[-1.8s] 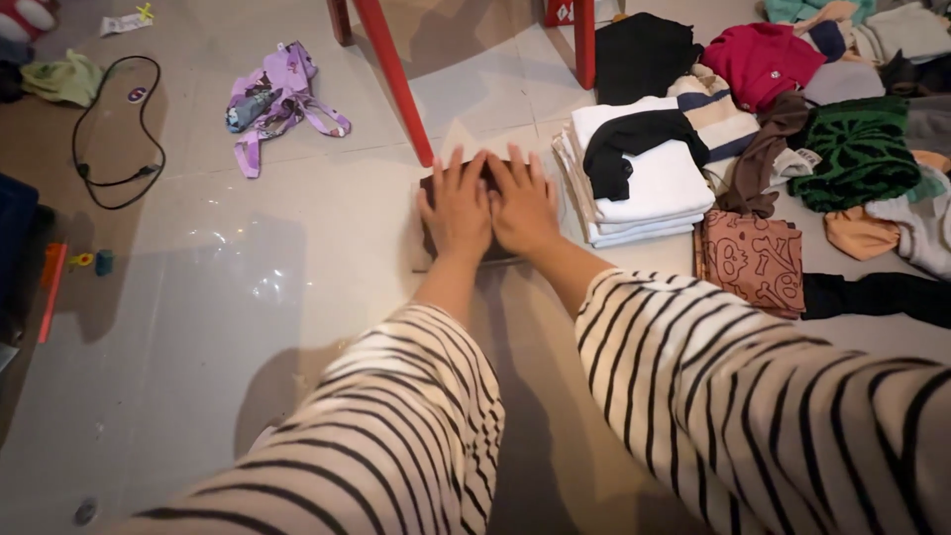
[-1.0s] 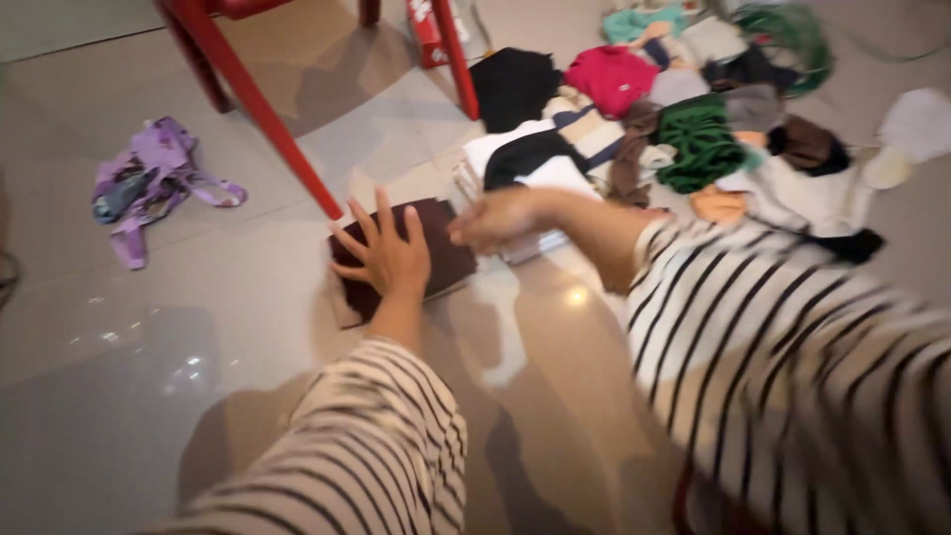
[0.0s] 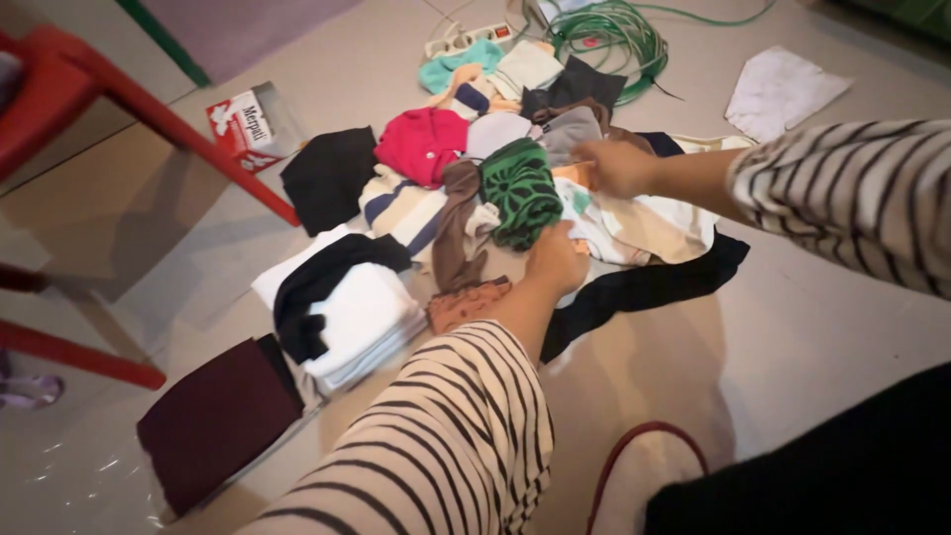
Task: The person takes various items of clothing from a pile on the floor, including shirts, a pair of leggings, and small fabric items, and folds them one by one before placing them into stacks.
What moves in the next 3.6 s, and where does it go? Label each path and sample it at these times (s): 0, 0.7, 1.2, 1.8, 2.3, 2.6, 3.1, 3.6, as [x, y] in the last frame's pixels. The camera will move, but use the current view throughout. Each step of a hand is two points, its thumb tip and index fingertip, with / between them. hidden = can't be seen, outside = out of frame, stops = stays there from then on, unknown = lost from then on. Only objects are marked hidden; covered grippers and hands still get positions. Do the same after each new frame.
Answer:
peach-orange cloth: [574, 178] [542, 96] [393, 207] [327, 171] stops
long brown sock: [458, 223] [458, 223] [458, 223] [458, 223] [458, 223] [460, 192] [506, 228] [502, 248]
long brown sock: [624, 140] [624, 140] [624, 140] [624, 140] [624, 140] [624, 140] [604, 133] [581, 125]
left hand: [581, 252]/[571, 221] [494, 138]/[494, 115] [355, 207]/[307, 133] [340, 276]/[312, 243] [499, 289]/[480, 264] [479, 230]/[473, 221] [511, 292]/[520, 274] [466, 328]/[477, 310]
right hand: [586, 175]/[576, 160] [532, 9]/[520, 44] [391, 203]/[374, 174] [426, 71]/[430, 79] [605, 184]/[598, 188] [565, 228]/[582, 239] [545, 124]/[539, 130] [566, 120]/[589, 118]

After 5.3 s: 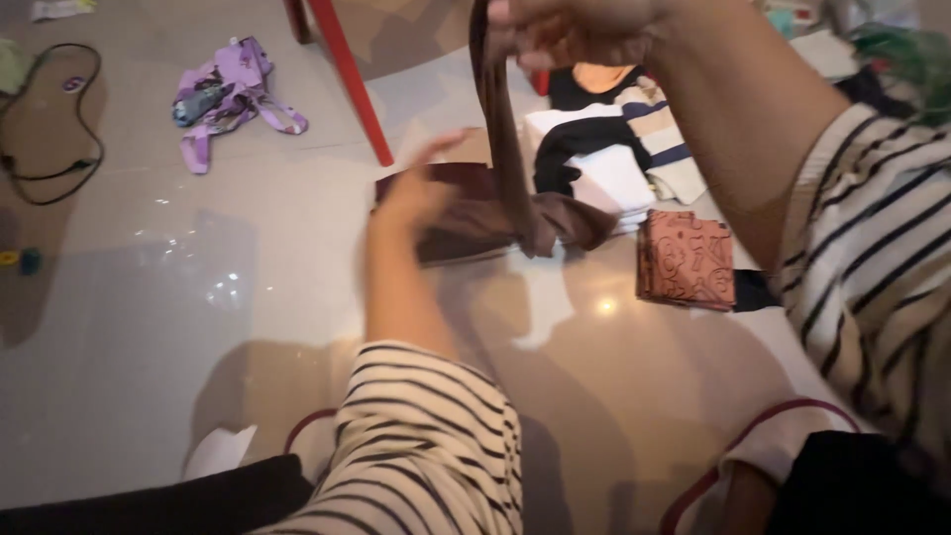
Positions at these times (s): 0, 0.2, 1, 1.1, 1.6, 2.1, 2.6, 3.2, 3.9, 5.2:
long brown sock: [498, 227] [536, 227] [536, 227] [536, 227] [536, 227] [536, 227] [477, 226] [501, 143] [518, 156] [532, 102]
long brown sock: [499, 126] [524, 110] [570, 177] [570, 179] [519, 164] [558, 164] [497, 186] stops
left hand: [452, 197]/[457, 143] [503, 219]/[510, 200] [466, 245]/[447, 238] [457, 235]/[445, 227] [402, 156]/[388, 128] [436, 207]/[414, 206] [402, 161]/[379, 136] [378, 147]/[370, 117] [406, 155]/[393, 136] [396, 106]/[384, 101]
right hand: [533, 27]/[528, 25] outside [662, 134]/[676, 131] [664, 134]/[676, 138] [510, 200]/[510, 197] [463, 218]/[467, 211] [510, 222]/[502, 198] [626, 140]/[609, 131] [631, 129]/[644, 133] [666, 61]/[666, 53]

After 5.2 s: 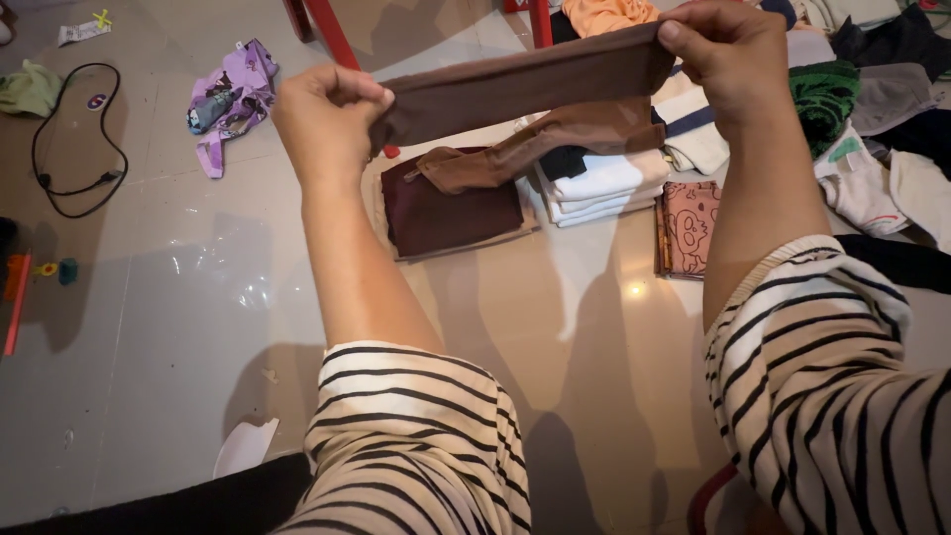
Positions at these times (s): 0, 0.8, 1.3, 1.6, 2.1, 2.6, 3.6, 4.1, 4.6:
long brown sock: [523, 83] [549, 217] [560, 202] [555, 139] [535, 167] [537, 152] [494, 138] [473, 137] [491, 118]
long brown sock: [542, 140] [542, 140] [553, 144] [541, 108] [530, 145] [533, 135] [495, 131] [474, 127] [492, 109]
left hand: [385, 97]/[372, 92] [451, 191]/[438, 190] [448, 157]/[435, 173] [398, 112]/[384, 130] [443, 182]/[433, 157] [433, 180]/[423, 158] [475, 114]/[476, 138] [446, 95]/[452, 121] [481, 92]/[481, 92]
right hand: [665, 29]/[665, 20] [647, 169]/[650, 169] [647, 130]/[661, 138] [691, 54]/[691, 63] [630, 123]/[637, 99] [644, 118]/[644, 93] [485, 97]/[504, 90] [524, 72]/[504, 71] [488, 102]/[481, 118]

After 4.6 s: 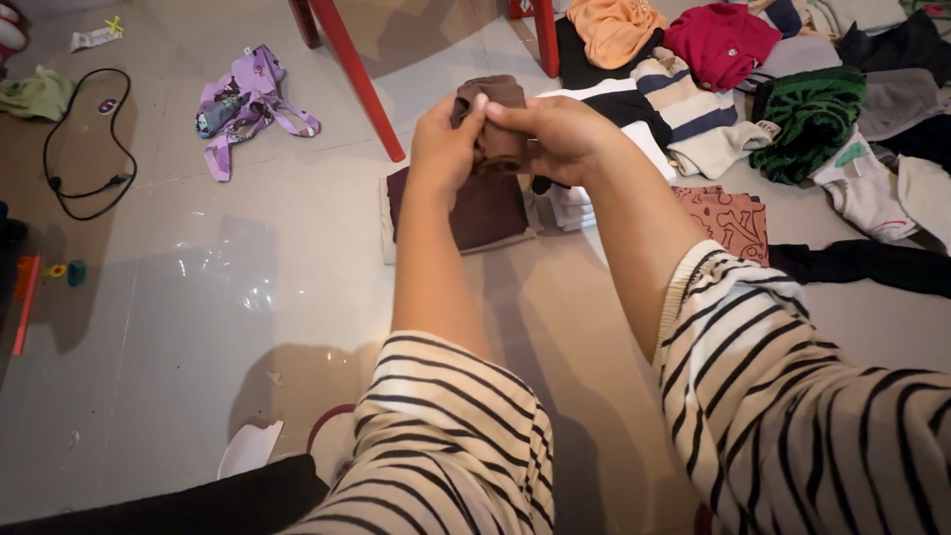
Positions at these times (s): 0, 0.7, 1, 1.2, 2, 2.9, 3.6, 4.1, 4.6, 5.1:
long brown sock: [498, 122] [551, 272] [558, 278] stops
long brown sock: [498, 111] [554, 267] [561, 273] stops
long black sock: [621, 108] [621, 108] [621, 108] [621, 108] [660, 162] [594, 143] [633, 157] [602, 155] [588, 131] [536, 162]
long black sock: [865, 265] [865, 265] [865, 265] [865, 265] [865, 265] [764, 186] [648, 162] [616, 161] [605, 133] [542, 167]
left hand: [485, 94]/[485, 93] [535, 242]/[528, 230] [544, 246]/[519, 233] [553, 200]/[531, 168] [596, 134]/[592, 130] [554, 132]/[550, 124] [520, 144]/[520, 156] [517, 138]/[515, 152] [467, 121]/[464, 128] [403, 160]/[403, 164]
right hand: [493, 104]/[485, 120] [550, 242]/[562, 246] [566, 255]/[583, 262] [575, 213]/[586, 221] [731, 98]/[723, 118] [587, 122]/[580, 96] [720, 161]/[729, 148] [666, 177]/[672, 159] [691, 150]/[722, 141] [665, 177]/[664, 156]

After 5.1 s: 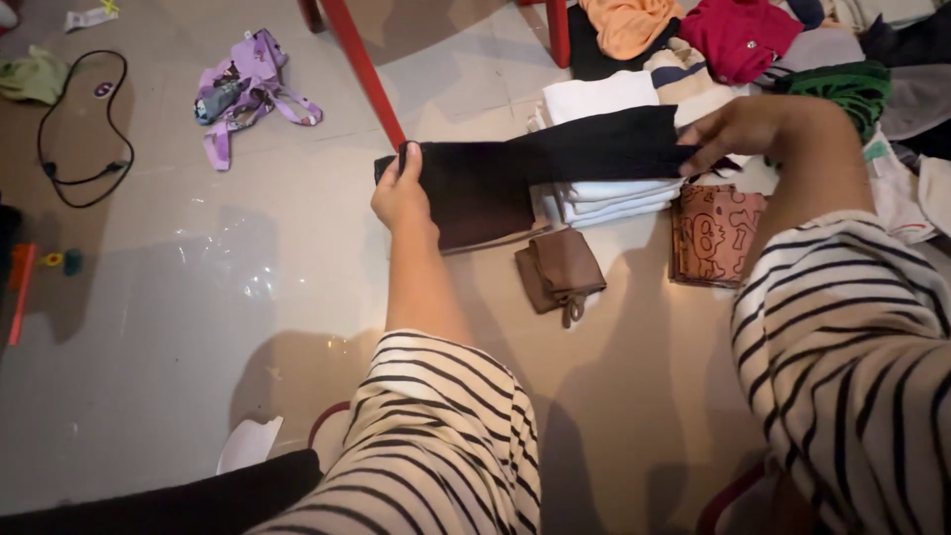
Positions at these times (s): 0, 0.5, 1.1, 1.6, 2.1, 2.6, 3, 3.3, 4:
long black sock: [550, 152] [543, 154] [547, 135] [591, 70] [567, 56] [578, 108] [576, 91] [558, 207] [565, 268]
long black sock: [557, 158] [548, 159] [548, 141] [587, 81] [565, 69] [581, 117] [576, 103] [562, 214] [572, 271]
left hand: [413, 145]/[414, 149] [411, 167]/[410, 176] [399, 122]/[398, 133] [568, 35]/[545, 20] [434, 115]/[497, 117] [546, 108]/[516, 102] [520, 25]/[525, 27] [556, 179]/[563, 196] [560, 245]/[547, 231]
right hand: [683, 171]/[683, 148] [648, 127]/[665, 109] [669, 77]/[700, 57] [596, 32]/[596, 15] outside [613, 85]/[633, 26] [567, 86]/[573, 56] [589, 188]/[562, 179] [583, 250]/[602, 252]

